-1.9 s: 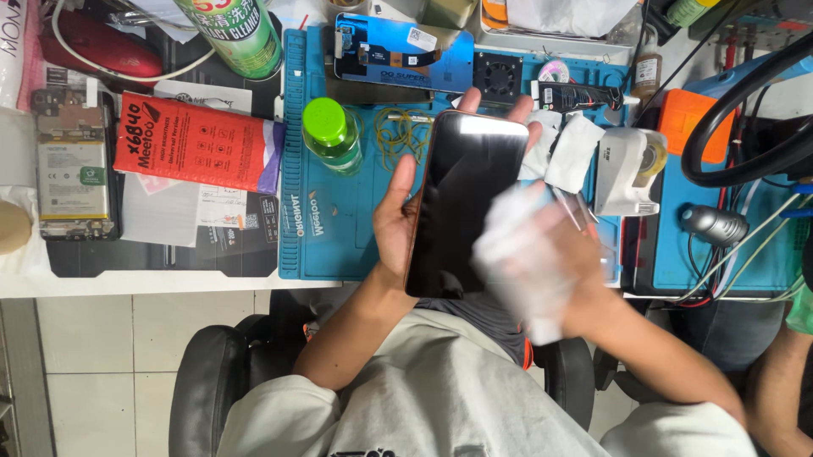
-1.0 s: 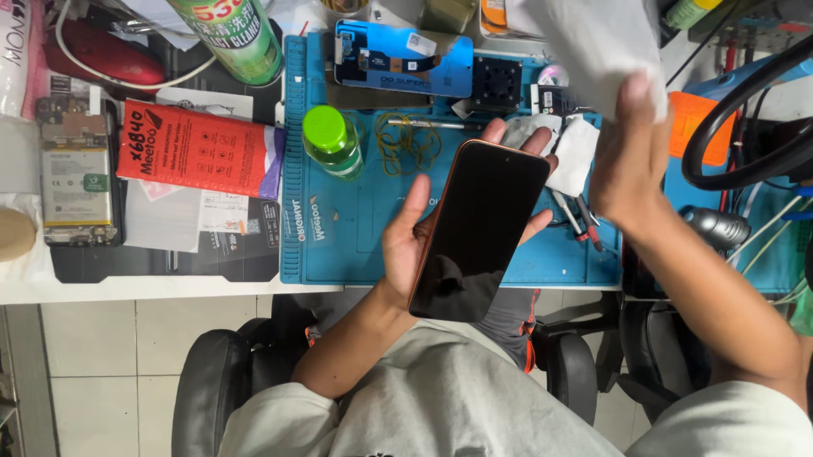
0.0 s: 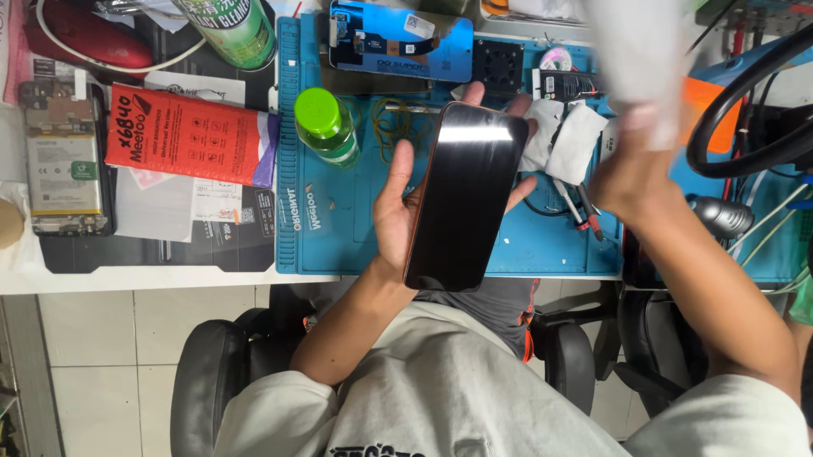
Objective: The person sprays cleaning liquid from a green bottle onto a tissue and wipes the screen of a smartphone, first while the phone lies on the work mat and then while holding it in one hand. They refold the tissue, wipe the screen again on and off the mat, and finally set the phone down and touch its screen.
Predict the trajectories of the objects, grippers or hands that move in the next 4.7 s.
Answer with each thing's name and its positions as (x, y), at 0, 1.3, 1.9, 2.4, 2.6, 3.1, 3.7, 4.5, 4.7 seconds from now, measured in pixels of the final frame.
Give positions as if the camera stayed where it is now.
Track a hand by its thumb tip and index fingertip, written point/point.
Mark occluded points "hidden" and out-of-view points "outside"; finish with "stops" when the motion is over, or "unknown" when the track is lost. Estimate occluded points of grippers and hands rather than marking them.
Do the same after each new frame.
black smartphone with orange frame: (466, 198) (442, 172) (454, 180) (439, 167) (438, 170) (465, 195) (463, 185) (461, 213) (461, 213)
folded white tissue: (635, 61) (446, 271) (587, 86) (455, 238) (476, 353) (648, 115) (581, 258) (478, 134) (468, 163)
left hand: (397, 138)/(476, 90) (363, 115)/(443, 60) (372, 122)/(458, 67) (355, 113)/(433, 56) (356, 118)/(437, 59) (386, 139)/(480, 85) (382, 128)/(471, 68) (397, 142)/(475, 128) (396, 133)/(474, 105)
right hand: (641, 115)/(623, 44) (456, 283)/(433, 264) (630, 110)/(601, 29) (480, 277)/(455, 225) (503, 370)/(461, 313) (641, 168)/(676, 84) (547, 222)/(560, 195) (492, 238)/(465, 121) (487, 268)/(452, 154)

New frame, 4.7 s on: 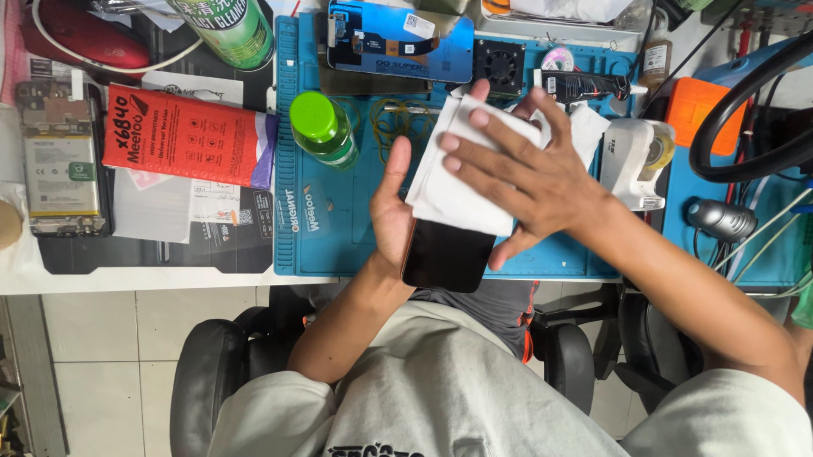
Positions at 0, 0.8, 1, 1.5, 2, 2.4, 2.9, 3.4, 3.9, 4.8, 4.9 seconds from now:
black smartphone with orange frame: (460, 216) (465, 182) (460, 181) (461, 193) (470, 197) (463, 213) (469, 195) (462, 185) (460, 190) (447, 175) (447, 173)
folded white tissue: (467, 165) (435, 346) (507, 360) (608, 165) (625, 125) (495, 121) (463, 219) (473, 405) (591, 166) (455, 316) (512, 286)
left hand: (395, 135)/(474, 107) (371, 127)/(473, 68) (356, 136)/(463, 58) (353, 146)/(466, 66) (373, 138)/(481, 74) (385, 141)/(489, 127) (386, 133)/(478, 90) (362, 133)/(464, 67) (344, 154)/(455, 63) (345, 135)/(438, 52) (344, 136)/(436, 51)
right hand: (486, 270)/(452, 156) (439, 329)/(417, 330) (488, 325)/(484, 307) (631, 166)/(613, 149) (648, 160)/(634, 110) (499, 176)/(469, 103) (470, 312)/(440, 216) (460, 355)/(448, 352) (618, 166)/(603, 167) (464, 329)/(449, 314) (549, 294)/(517, 268)

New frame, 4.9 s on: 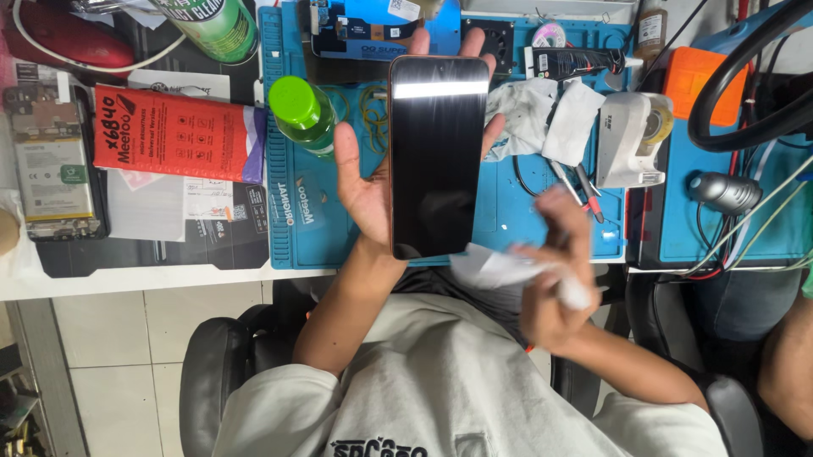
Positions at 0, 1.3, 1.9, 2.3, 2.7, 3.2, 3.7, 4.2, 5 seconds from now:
black smartphone with orange frame: (438, 157) (441, 158) (443, 192) (455, 210) (450, 237) (429, 204) (433, 210) stops
folded white tissue: (511, 270) (475, 300) (529, 202) (587, 189) (572, 201) (569, 178) (403, 222) (436, 191) (410, 217)
left hand: (330, 123)/(421, 33) (324, 140)/(416, 26) (374, 157)/(420, 76) (410, 218)/(388, 145) (429, 270)/(362, 156) (407, 239)/(367, 154) (372, 264)/(363, 173) (349, 237)/(337, 180) (373, 264)/(342, 168)
right hand: (548, 276)/(515, 252) (486, 288)/(481, 273) (543, 213)/(575, 178) (572, 237)/(612, 190) (567, 228)/(580, 209) (566, 221)/(580, 191) (387, 278)/(387, 227) (385, 274)/(413, 199) (396, 293)/(409, 221)

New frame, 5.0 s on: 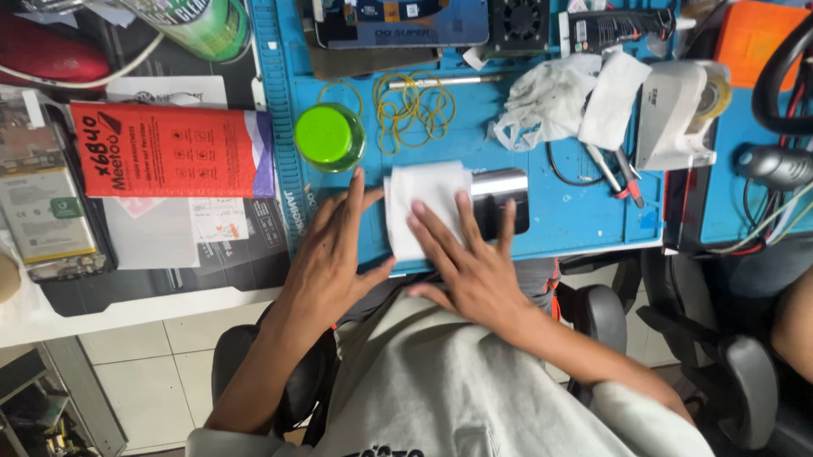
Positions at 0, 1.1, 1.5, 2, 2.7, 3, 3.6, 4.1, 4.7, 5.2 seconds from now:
folded white tissue: (428, 208) (664, 206) (632, 208) (416, 224) (412, 217) (444, 211) (597, 246) (541, 220) (515, 219) (504, 202)
left hand: (394, 263)/(355, 168) (409, 266)/(381, 183) (410, 268)/(384, 181) (374, 271)/(365, 179) (357, 239)/(358, 179) (354, 235)/(357, 177) (422, 238)/(427, 212) (515, 239)/(511, 232) (506, 236)/(499, 229) (488, 236)/(487, 228)
right hand: (419, 289)/(428, 213) (695, 252)/(654, 236) (653, 259)/(615, 254) (395, 290)/(401, 231) (359, 287)/(390, 201) (410, 268)/(423, 198) (657, 258)/(606, 213) (592, 219)/(601, 166) (490, 289)/(534, 240) (518, 228)/(519, 203)

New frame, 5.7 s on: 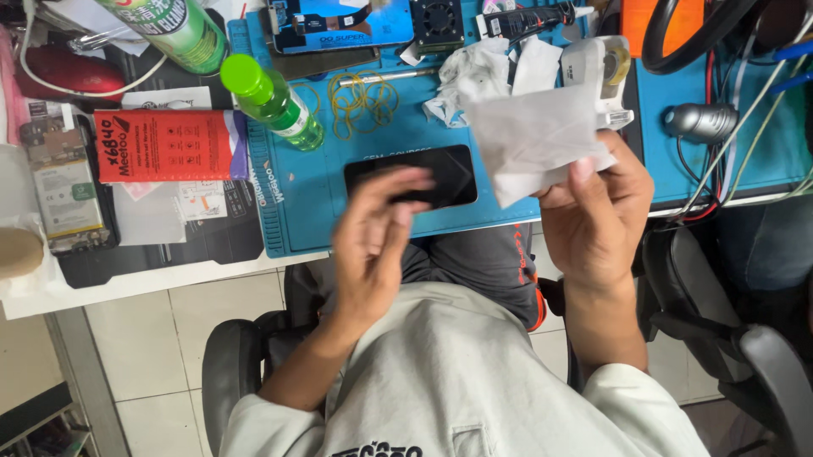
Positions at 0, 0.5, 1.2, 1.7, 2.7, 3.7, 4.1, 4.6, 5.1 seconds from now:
folded white tissue: (536, 141) (459, 157) (382, 178) (383, 188) (411, 180) (389, 196) (390, 202) (385, 206) (385, 208)
left hand: (412, 206)/(412, 170) (434, 183)/(440, 161) (330, 198)/(353, 206) (346, 199)/(334, 175) (389, 202)/(367, 168) (362, 207)/(344, 175) (341, 199)/(332, 176) (334, 200)/(325, 177) (333, 203)/(327, 181)
right hand: (588, 165)/(567, 152) (500, 171)/(497, 152) (430, 192)/(436, 150) (407, 202)/(407, 121) (415, 186)/(449, 112) (347, 273)/(376, 187) (346, 269)/(370, 190) (341, 269)/(360, 195) (340, 266)/(358, 195)

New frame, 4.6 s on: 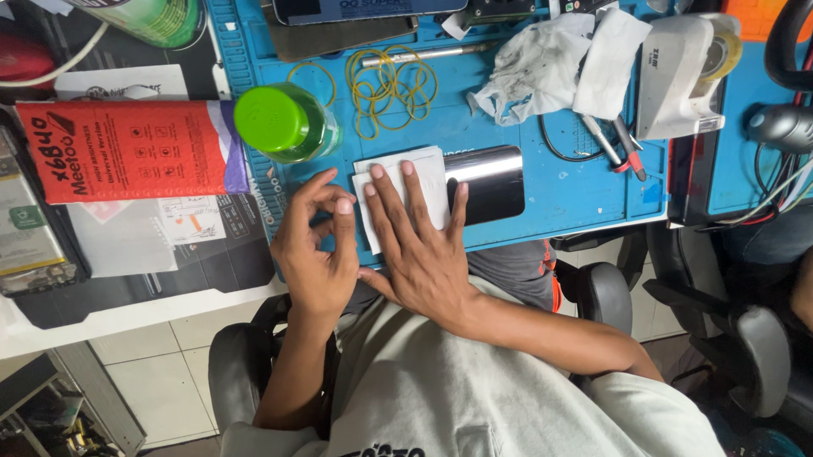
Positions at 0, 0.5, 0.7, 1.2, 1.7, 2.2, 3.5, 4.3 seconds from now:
folded white tissue: (401, 198) (400, 200) (398, 201) (395, 200) (441, 190) (509, 179) (584, 189) (442, 220)
left hand: (346, 199)/(333, 171) (344, 202)/(336, 175) (345, 202)/(335, 172) (346, 201)/(334, 172) (351, 203)/(338, 174) (400, 250)/(368, 153) (384, 250)/(363, 153) (404, 259)/(380, 160)
right hand: (352, 270)/(372, 186) (350, 265)/(370, 187) (349, 264)/(368, 187) (348, 268)/(366, 187) (385, 262)/(416, 175) (451, 244)/(487, 164) (560, 218)/(575, 166) (437, 261)/(427, 220)

